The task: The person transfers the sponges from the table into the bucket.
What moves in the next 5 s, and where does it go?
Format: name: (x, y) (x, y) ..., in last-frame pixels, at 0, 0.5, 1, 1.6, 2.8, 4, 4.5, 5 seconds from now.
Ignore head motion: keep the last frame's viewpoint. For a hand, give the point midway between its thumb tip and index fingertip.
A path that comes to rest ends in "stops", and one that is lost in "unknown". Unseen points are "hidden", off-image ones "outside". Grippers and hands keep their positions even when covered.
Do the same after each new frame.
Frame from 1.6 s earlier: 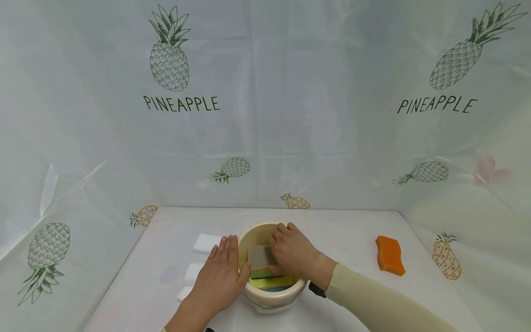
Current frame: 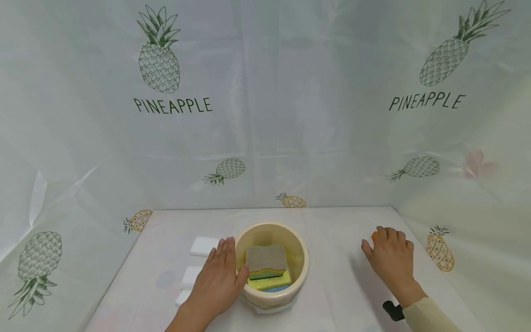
orange sponge: (375, 237) (384, 248) (384, 248) (368, 242) (304, 212) (264, 247) stops
right hand: (378, 240) (392, 257) (395, 264) (381, 259) (320, 222) (276, 248) (275, 251) (291, 240)

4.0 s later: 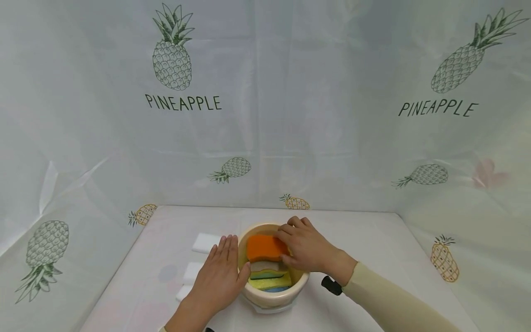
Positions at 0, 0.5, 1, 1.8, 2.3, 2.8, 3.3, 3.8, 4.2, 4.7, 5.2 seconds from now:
white foam sponge: hidden hidden hidden hidden hidden hidden outside (186, 319) (190, 299) (196, 300) (191, 275)
right hand: (279, 249) (278, 252) (295, 242) (298, 248) unknown

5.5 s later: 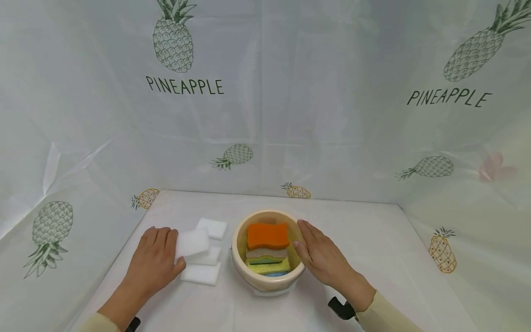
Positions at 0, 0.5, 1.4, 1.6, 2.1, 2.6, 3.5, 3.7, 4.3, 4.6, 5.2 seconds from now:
white foam sponge: (192, 243) (202, 220) (268, 242) (269, 246) (273, 264) (271, 269) stops
white foam sponge: (207, 256) (207, 256) (207, 256) (207, 256) (207, 256) (207, 256) (207, 256) (207, 256) (202, 251) (203, 253) (204, 243)
left hand: (171, 249) (182, 227) (252, 249) (254, 254) (257, 259) (253, 252) (192, 250) (190, 254) (193, 259) (194, 256) (194, 245)

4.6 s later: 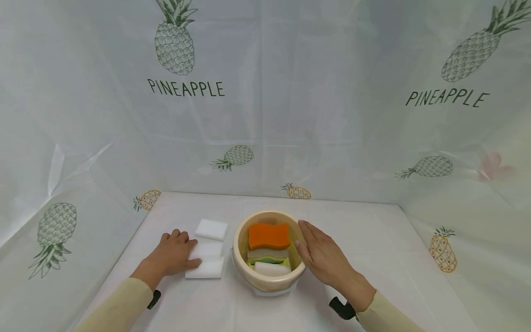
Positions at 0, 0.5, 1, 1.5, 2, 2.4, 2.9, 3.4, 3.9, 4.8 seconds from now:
white foam sponge: (206, 251) (206, 242) (202, 221) (207, 210) (226, 204) (255, 227) (270, 246) (271, 253) (273, 256) (272, 264)
left hand: (195, 256) (195, 245) (190, 230) (195, 219) (215, 215) (246, 235) (261, 255) (265, 260) (268, 256) (250, 241)

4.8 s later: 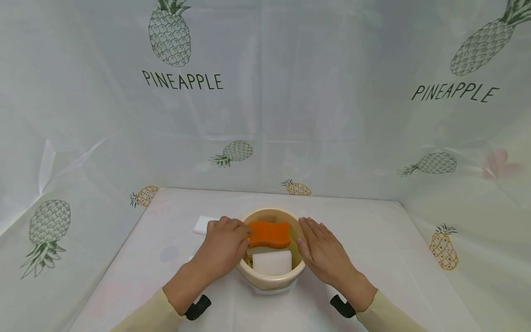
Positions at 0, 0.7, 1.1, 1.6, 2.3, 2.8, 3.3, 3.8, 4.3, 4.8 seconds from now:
white foam sponge: (202, 272) (202, 272) (206, 269) (204, 276) (206, 267) (206, 255) (204, 223) (248, 225) (275, 252) (274, 260)
left hand: (249, 240) (201, 253) (197, 267) (198, 275) (195, 270) (194, 259) (189, 231) (235, 231) (264, 260) (268, 262)

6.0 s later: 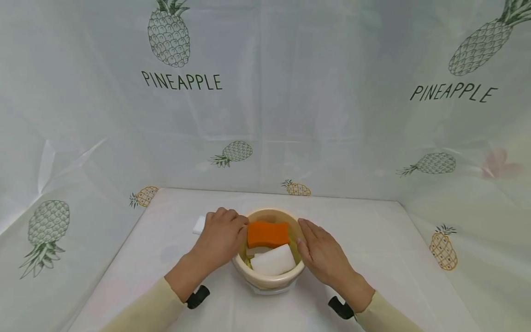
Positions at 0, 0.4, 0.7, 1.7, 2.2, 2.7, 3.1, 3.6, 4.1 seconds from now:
white foam sponge: (200, 225) (200, 225) (200, 225) (212, 227) (207, 213) (210, 205) (220, 204) (249, 219) hidden
left hand: (245, 230) (211, 215) (209, 221) (200, 229) (197, 218) (202, 207) (216, 204) (245, 219) unknown

